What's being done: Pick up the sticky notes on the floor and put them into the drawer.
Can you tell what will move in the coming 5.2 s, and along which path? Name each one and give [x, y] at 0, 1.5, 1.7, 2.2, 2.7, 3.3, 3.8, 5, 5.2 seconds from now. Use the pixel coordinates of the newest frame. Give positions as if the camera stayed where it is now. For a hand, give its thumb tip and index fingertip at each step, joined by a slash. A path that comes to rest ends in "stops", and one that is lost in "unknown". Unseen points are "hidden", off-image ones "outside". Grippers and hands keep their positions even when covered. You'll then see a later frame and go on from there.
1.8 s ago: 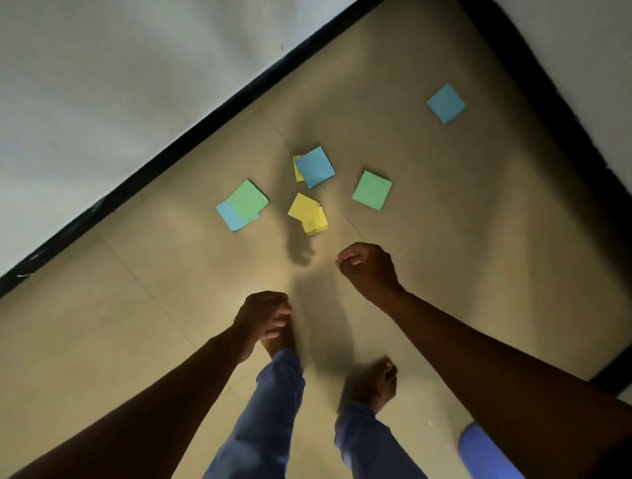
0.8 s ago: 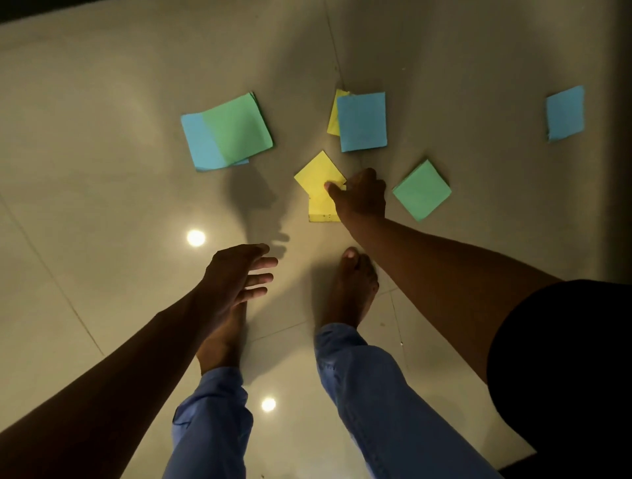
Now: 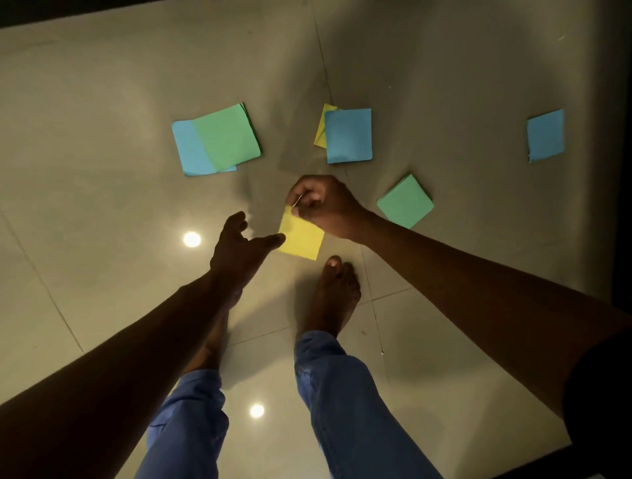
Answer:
yellow sticky note pad: [301, 234] [240, 270] [237, 265] [233, 256] [242, 252] [222, 247] [205, 242] [214, 233] [213, 238]
yellow sticky note pad: hidden [293, 216] [285, 223] [255, 275] [257, 275] [247, 272] [214, 262] [228, 253] [226, 259]
large green sticky note pad: [227, 136] [227, 136] [227, 136] [227, 136] [227, 136] [227, 136] [225, 138] [251, 222] [251, 233]
left hand: [289, 235]/[249, 215] [240, 261]/[234, 253] [233, 256]/[231, 252] [232, 262]/[240, 254] [248, 267]/[261, 256] [240, 264]/[244, 254] [193, 258]/[201, 246] [210, 252]/[216, 239] [206, 261]/[212, 244]
right hand: [295, 212]/[293, 205] [310, 225]/[320, 193] [304, 227]/[308, 221] [260, 261]/[252, 250] [255, 258]/[254, 247] [239, 247]/[234, 243] [241, 152]/[236, 124] [273, 224]/[265, 217] [273, 236]/[265, 224]

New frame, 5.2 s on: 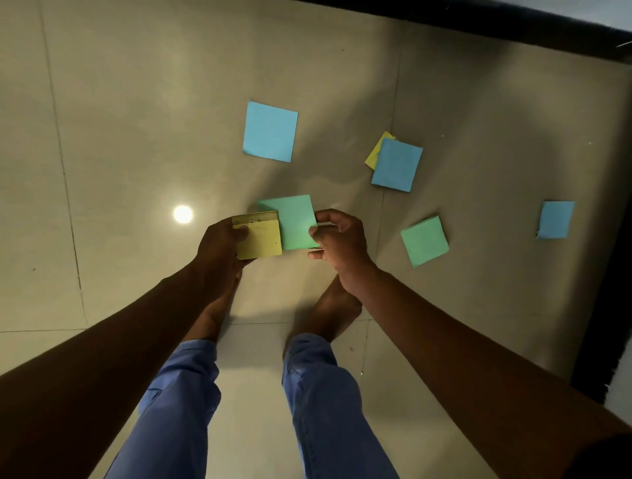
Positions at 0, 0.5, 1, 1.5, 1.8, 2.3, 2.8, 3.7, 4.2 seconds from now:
yellow sticky note pad: [256, 216] [243, 216] [235, 211] [205, 206] [200, 208] [217, 202] [260, 218] [292, 217] [297, 211]
yellow sticky note pad: [259, 239] [250, 238] [242, 233] [213, 227] [209, 229] [226, 223] [261, 241] [292, 237] [298, 230]
large green sticky note pad: [292, 222] [270, 238] [258, 234] [234, 230] [230, 232] [249, 228] [284, 251] [313, 248] [320, 241]
light blue sticky note pad: [270, 131] [270, 131] [270, 131] [263, 129] [263, 129] [278, 156] [310, 237] [325, 213] [330, 205]
left hand: [244, 235]/[254, 221] [234, 236]/[244, 222] [226, 228]/[236, 217] [197, 222]/[207, 212] [192, 223]/[203, 215] [210, 219]/[219, 207] [248, 232]/[261, 222] [280, 227]/[285, 216] [286, 221]/[294, 210]
right hand: [312, 231]/[309, 218] [291, 241]/[284, 227] [279, 233]/[273, 226] [278, 143]/[292, 106] [279, 142]/[291, 98] [297, 164]/[295, 155] [325, 221]/[314, 214] [371, 201]/[372, 183] [390, 186]/[415, 143]

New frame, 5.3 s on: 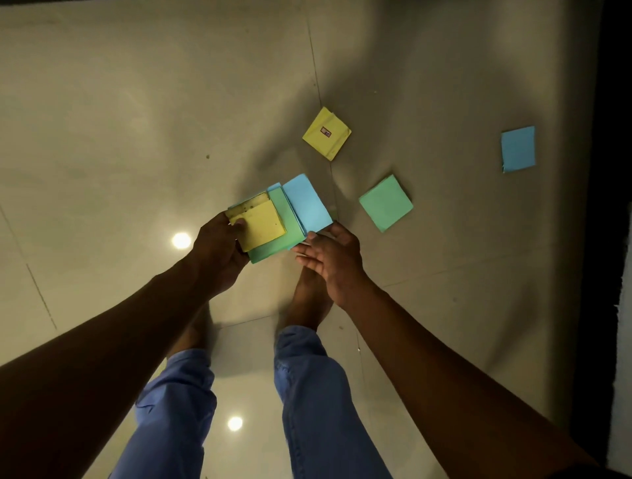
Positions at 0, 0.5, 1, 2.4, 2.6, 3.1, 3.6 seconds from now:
yellow sticky note pad: [248, 205] [248, 197] [246, 190] hidden hidden hidden hidden
yellow sticky note pad: [259, 225] [259, 218] [254, 211] [231, 256] hidden hidden hidden
large green sticky note pad: [285, 232] [286, 224] [280, 218] [247, 278] [252, 282] [264, 278] [269, 274]
blue sticky note pad: [307, 204] [298, 204] [295, 201] [279, 273] [286, 274] [288, 227] hidden
yellow sticky note pad with red logo: [327, 133] [327, 133] [327, 135] [266, 247] [262, 254] [270, 249] [267, 242]
left hand: [245, 223]/[252, 208] [246, 216]/[253, 199] [241, 208]/[248, 192] [232, 244]/[239, 235] [235, 254]/[247, 240] [247, 253]/[267, 237] [273, 249]/[297, 238]
right hand: [309, 238]/[309, 232] [304, 236]/[296, 232] [330, 148]/[353, 127] [272, 238]/[261, 226] [270, 244]/[261, 232] [271, 242]/[298, 232] [266, 238]/[290, 224]

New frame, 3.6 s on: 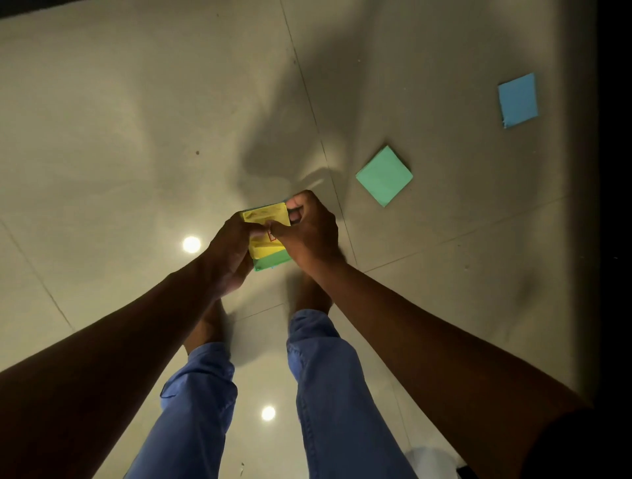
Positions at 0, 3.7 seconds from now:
large green sticky note pad: [273, 259] [375, 181]
yellow sticky note pad with red logo: [269, 229] [371, 152]
left hand: [274, 234]/[295, 219] [365, 150]/[365, 140]
right hand: [266, 224]/[288, 207] [504, 128]/[515, 117]

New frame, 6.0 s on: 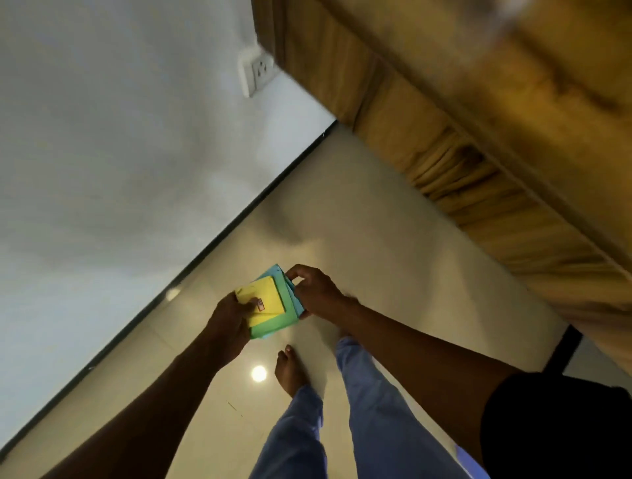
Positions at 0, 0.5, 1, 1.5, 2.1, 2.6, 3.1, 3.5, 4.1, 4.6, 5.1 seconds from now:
large green sticky note pad: [281, 314] [319, 231] [576, 125] outside outside [618, 75] [587, 88] [545, 104] [534, 109] stops
yellow sticky note pad with red logo: [260, 301] [294, 187] [590, 80] outside [631, 79] [610, 81] [577, 85] [537, 99] stops
left hand: [261, 305]/[269, 289] [295, 189]/[285, 176] [589, 77]/[624, 40] outside [628, 74]/outside [603, 77]/outside [584, 71]/[576, 38] [553, 86]/[535, 59] [554, 77]/[542, 32] [418, 151]/[423, 183] [375, 119]/[395, 154]
right hand: [301, 291]/[284, 285] [332, 215]/[339, 206] [611, 93]/outside outside outside [622, 106]/outside [601, 106]/outside [574, 102]/[586, 104] [570, 100]/[613, 93] [489, 151]/[473, 164] [475, 229]/[465, 224]

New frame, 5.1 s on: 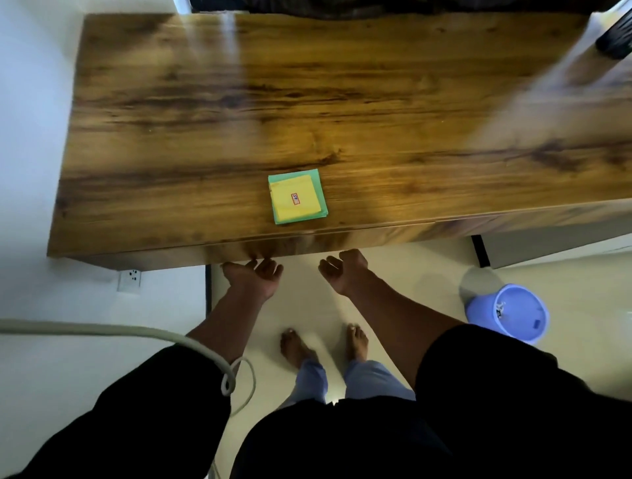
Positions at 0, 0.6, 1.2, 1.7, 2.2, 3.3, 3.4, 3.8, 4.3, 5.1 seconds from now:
wooden desk drawer: [272, 248] [272, 248] [270, 283] [272, 336] [275, 357] [291, 433] [291, 433] [289, 411] [290, 414] [299, 463]
left hand: [232, 257]/[261, 255] [224, 263]/[257, 256] [221, 311]/[261, 298] [227, 364]/[267, 347] [228, 382]/[270, 365] [306, 410]/[310, 424] [303, 383]/[302, 395] [302, 386]/[297, 379] [303, 395]/[290, 390] [308, 440]/[298, 440]
right hand: [339, 254]/[333, 253] [327, 263]/[326, 257] [337, 305]/[333, 299] [347, 356]/[340, 348] [349, 376]/[343, 370] [324, 426]/[316, 425] [323, 412]/[313, 414] [329, 394]/[331, 379] [330, 396]/[335, 385] [336, 439]/[339, 415]

